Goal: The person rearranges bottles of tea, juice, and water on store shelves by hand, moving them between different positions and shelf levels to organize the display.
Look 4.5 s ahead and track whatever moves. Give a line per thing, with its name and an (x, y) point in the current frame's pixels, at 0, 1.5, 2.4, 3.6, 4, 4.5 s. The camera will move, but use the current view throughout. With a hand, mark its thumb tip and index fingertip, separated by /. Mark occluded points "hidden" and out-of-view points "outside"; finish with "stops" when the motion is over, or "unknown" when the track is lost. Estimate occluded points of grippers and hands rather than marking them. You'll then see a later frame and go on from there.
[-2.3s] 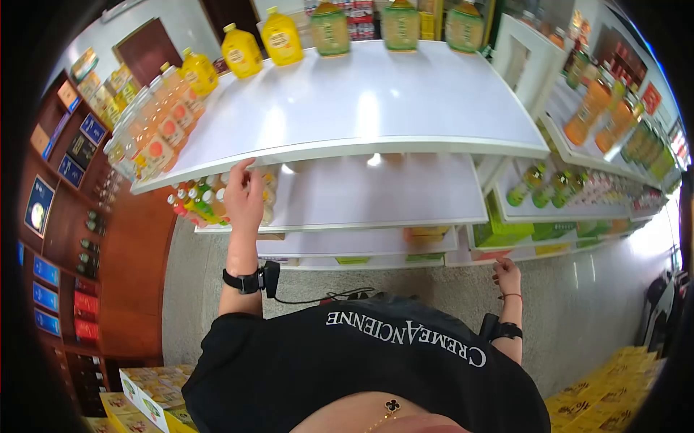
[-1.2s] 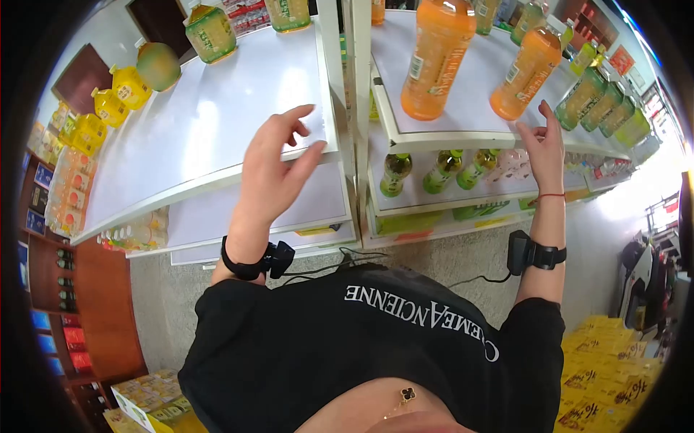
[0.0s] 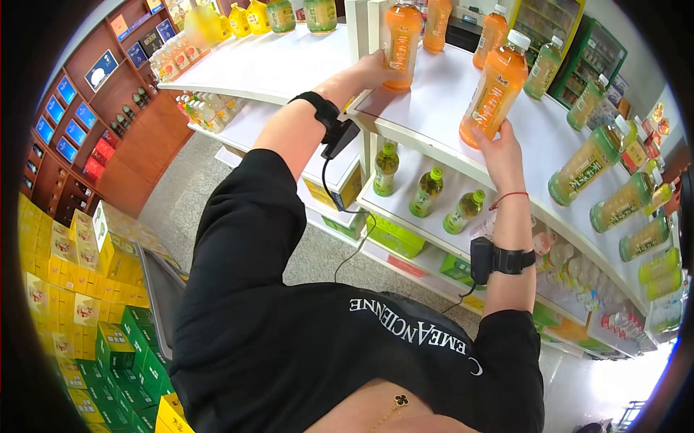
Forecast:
orange tea bottle with white cap: (401, 43) (388, 58) (388, 55) (381, 54) stops
orange tea bottle with white cap: (493, 92) (415, 30) hidden (401, 11) stops
green jasmine tea bottle with white cap: (587, 163) (587, 163) (587, 163) (567, 135) (437, 78) (425, 71)
left hand: (402, 74)/(389, 62) (380, 100)/(373, 84) (375, 111)/(358, 80) (562, 174)/(544, 150) (455, 110)/(426, 92) (438, 102)/(412, 83)
right hand: (475, 128)/(490, 115) (418, 57)/(422, 62) (446, 102)/(450, 92) (605, 214)/(606, 203) stops

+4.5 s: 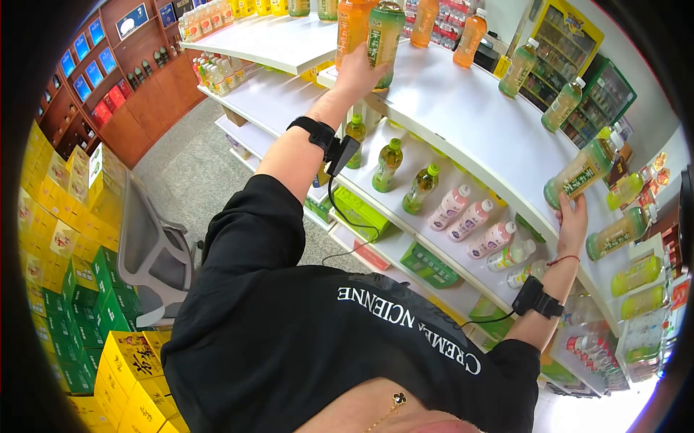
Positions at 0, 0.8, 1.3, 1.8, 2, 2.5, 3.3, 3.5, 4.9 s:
green jasmine tea bottle with white cap: (384, 43) (381, 36) (379, 34) (374, 30) (375, 33) (382, 40) (377, 39) (380, 41) (376, 31)
green jasmine tea bottle with white cap: (582, 171) (566, 153) (424, 44) (418, 36) (415, 37) (409, 39) (398, 42) stops
green jasmine tea bottle with white cap: (619, 233) (619, 233) (619, 233) (619, 233) (619, 233) (619, 233) (620, 233) (611, 216) (421, 20)
left hand: (389, 66)/(372, 52) (382, 73)/(361, 51) (378, 75)/(359, 54) (373, 74)/(356, 52) (375, 76)/(357, 54) (379, 74)/(359, 58) (380, 71)/(360, 62) (381, 72)/(360, 59) (371, 75)/(357, 54)
right hand: (563, 192)/(568, 185) (546, 170)/(552, 164) (409, 70)/(423, 70) (396, 71)/(401, 56) (396, 69)/(398, 56) (432, 92)/(440, 72) (610, 248)/(614, 238) (600, 225)/(602, 222) (405, 33)/(403, 39)

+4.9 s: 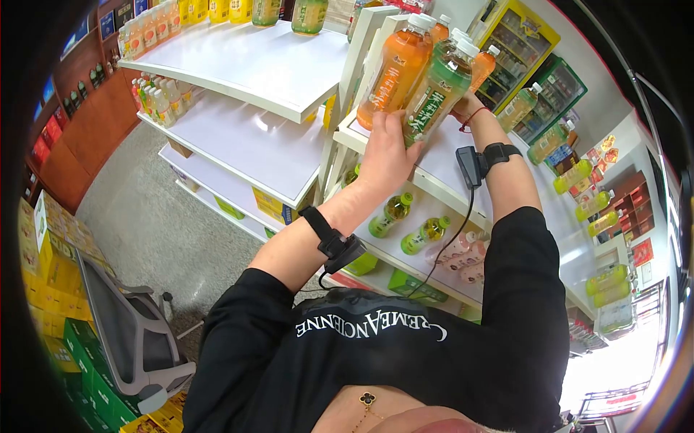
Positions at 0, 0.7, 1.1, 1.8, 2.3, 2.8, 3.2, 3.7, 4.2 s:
green jasmine tea bottle with white cap: (437, 93) (417, 98) (393, 85) (405, 91) (422, 93) (423, 94) (421, 93) (435, 102) (429, 114)
green jasmine tea bottle with white cap: (461, 70) (445, 86) stops
yellow-green drink bottle: (607, 278) (607, 278) (610, 281) (602, 268) (526, 171) (458, 117) stops
left hand: (418, 145)/(401, 114) (418, 140)/(398, 110) (403, 130)/(380, 105) (417, 143)/(387, 121) (423, 147)/(394, 128) (416, 147)/(394, 122) (411, 148)/(392, 121) (441, 170)/(422, 136) (436, 158)/(413, 140)
right hand: (437, 80)/(428, 84) (522, 176)/(521, 152) (601, 291)/(607, 291) (593, 275)/(596, 268) (512, 200)/(520, 181) (440, 148)/(466, 128) (445, 153)/(462, 134) (487, 202)/(502, 166) (602, 300)/(609, 299)

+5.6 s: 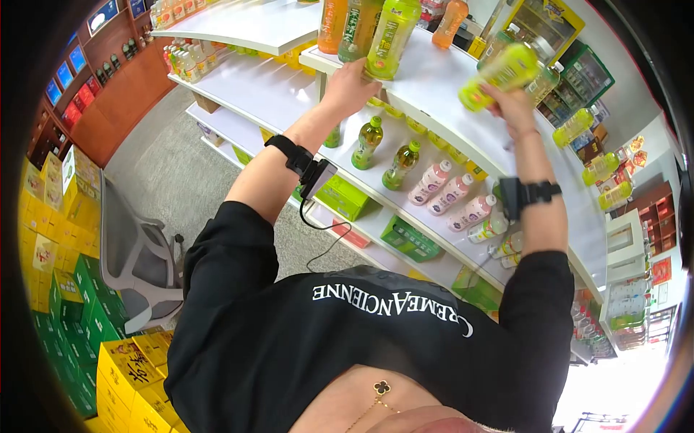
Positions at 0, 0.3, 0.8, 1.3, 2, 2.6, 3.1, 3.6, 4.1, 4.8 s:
yellow-green drink bottle: (393, 36) (393, 35) (394, 36) (380, 72) stops
yellow-green drink bottle: (502, 75) (430, 35) (416, 24) (411, 53) (411, 53) hidden hidden hidden hidden hidden
small green tea bottle with green cap: (333, 134) (333, 134) (333, 134) (333, 134) (332, 121) (336, 121) (342, 112) (345, 110) hidden hidden
small green tea bottle with green cap: (367, 143) (367, 143) (367, 143) (367, 143) (367, 143) (364, 141) (363, 139) (350, 126) (332, 109) (337, 102)
left hand: (379, 85)/(364, 60) (376, 91)/(363, 61) (379, 94)/(365, 61) (379, 91)/(363, 64) (331, 124)/(322, 104) (342, 97)/(342, 89) (358, 82)/(360, 72) (342, 92)/(344, 85) (299, 127)/(298, 120) (359, 141)/(364, 129)
right hand: (482, 86)/(485, 88) (409, 51)/(418, 54) (405, 48)/(407, 41) (418, 58)/(424, 46) (412, 180)/(408, 168) (368, 126)/(375, 112) (371, 127)/(377, 115) (357, 111)/(366, 104) (337, 96)/(344, 88) (412, 135)/(420, 128)

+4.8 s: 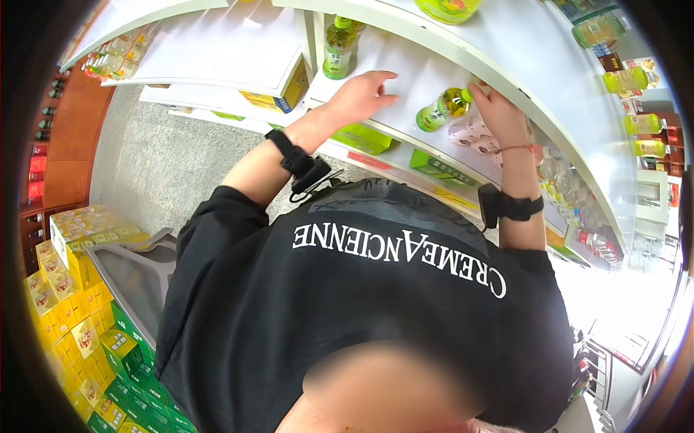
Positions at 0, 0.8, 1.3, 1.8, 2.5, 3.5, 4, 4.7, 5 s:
small green tea bottle with green cap: (445, 109) (420, 95) (331, 71) (330, 74) (329, 73) (341, 87) stops
pink drink bottle with white cap: (468, 130) (478, 127) (477, 127) (477, 127) (367, 83) stops
pink drink bottle with white cap: (504, 142) (504, 142) (504, 142) (504, 142) (504, 142) (505, 142) (488, 129) (377, 65) (380, 57)
left hand: (396, 100)/(396, 78) (435, 84)/(420, 69) (337, 50)/(325, 37) (339, 53)/(329, 38) (337, 56)/(327, 41) (394, 63)/(377, 47) (384, 64)/(364, 57) stops
right hand: (472, 88)/(479, 76) (500, 120)/(506, 109) (501, 119)/(506, 105) (495, 114)/(504, 108) (368, 64)/(380, 56) (527, 134)/(535, 125) (503, 113)/(507, 104) (374, 45)/(378, 51) (381, 33)/(385, 36)

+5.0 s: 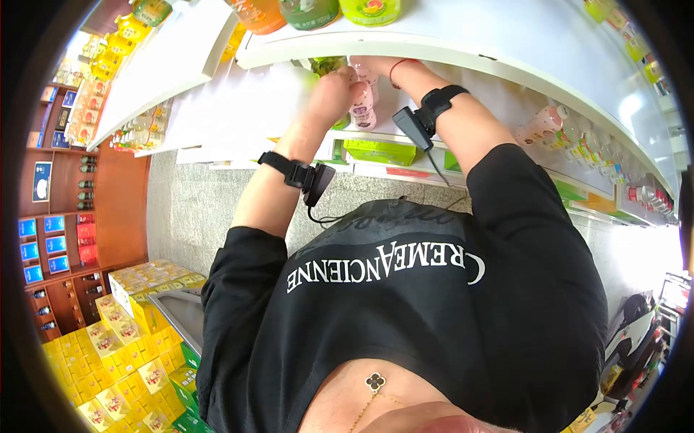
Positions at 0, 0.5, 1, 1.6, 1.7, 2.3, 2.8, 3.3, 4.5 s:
pink drink bottle with white cap: (362, 105) (375, 105) (375, 111) (360, 108) (357, 108) (340, 89) (349, 102) (377, 107) (435, 110)
pink drink bottle with white cap: (541, 124) (541, 124) (542, 128) (461, 87) (425, 77) hidden hidden (365, 67) (365, 67)
clear bottle with yellow-white label: hidden (577, 145) (577, 145) (577, 145) (577, 145) (577, 145) (577, 145) (577, 145) (599, 156)
left hand: (365, 85)/(350, 82) (366, 85)/(352, 77) (369, 84)/(348, 71) (363, 85)/(350, 78) (362, 85)/(350, 78) (361, 85)/(351, 77) (360, 85)/(351, 75) (367, 84)/(349, 67) (574, 128)/(562, 110)
right hand: (349, 54)/(358, 55) (413, 81)/(414, 70) (554, 114)/(561, 103) (466, 64)/(475, 54) (436, 55)/(445, 41) (360, 41)/(374, 32) (382, 44)/(394, 43) (549, 140)/(547, 132) (599, 141)/(604, 129)

